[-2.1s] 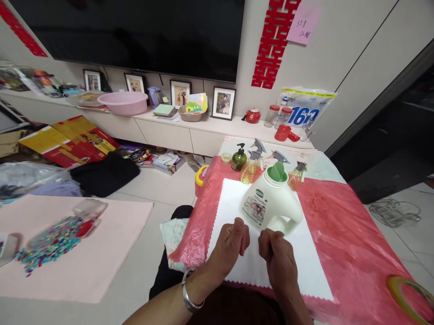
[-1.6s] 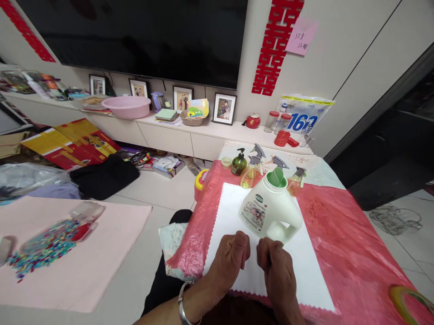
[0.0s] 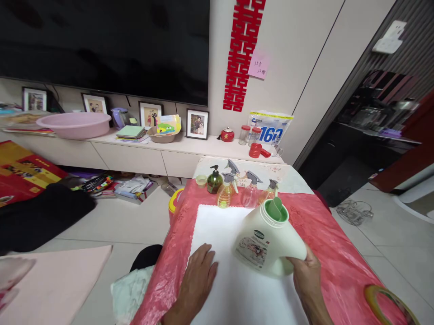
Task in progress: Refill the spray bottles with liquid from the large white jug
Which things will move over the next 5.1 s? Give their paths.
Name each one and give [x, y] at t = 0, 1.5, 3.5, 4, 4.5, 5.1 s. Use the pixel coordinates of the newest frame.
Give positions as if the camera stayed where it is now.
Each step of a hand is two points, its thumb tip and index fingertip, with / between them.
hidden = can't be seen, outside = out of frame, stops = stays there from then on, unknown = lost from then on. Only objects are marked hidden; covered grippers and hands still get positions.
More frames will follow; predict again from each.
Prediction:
translucent yellow spray bottle: [267, 196] hidden [192, 324] [210, 309] [217, 291] [217, 285]
grey trigger spray head: [274, 185] hidden [183, 273] [188, 259] [191, 247] [184, 247]
left hand: [213, 263]/[214, 254] [211, 264]/[213, 253] [196, 289]/[207, 274] [201, 276]/[208, 256] [211, 266]/[208, 244] [203, 262]/[203, 246]

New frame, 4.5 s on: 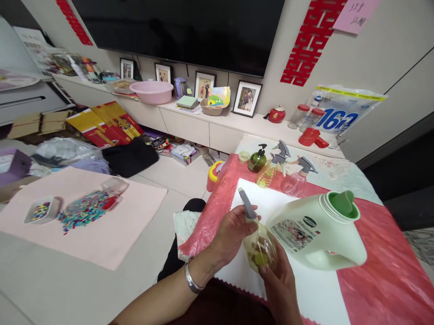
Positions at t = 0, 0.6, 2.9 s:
translucent yellow spray bottle: [260, 248] [262, 245] [282, 272]
grey trigger spray head: [248, 206] [243, 204] [248, 186]
left hand: [261, 227]/[255, 211] [256, 222]/[251, 210] [251, 205]/[250, 203]
right hand: [262, 263]/[270, 236] [278, 258]/[270, 233] [305, 296]/[287, 258]

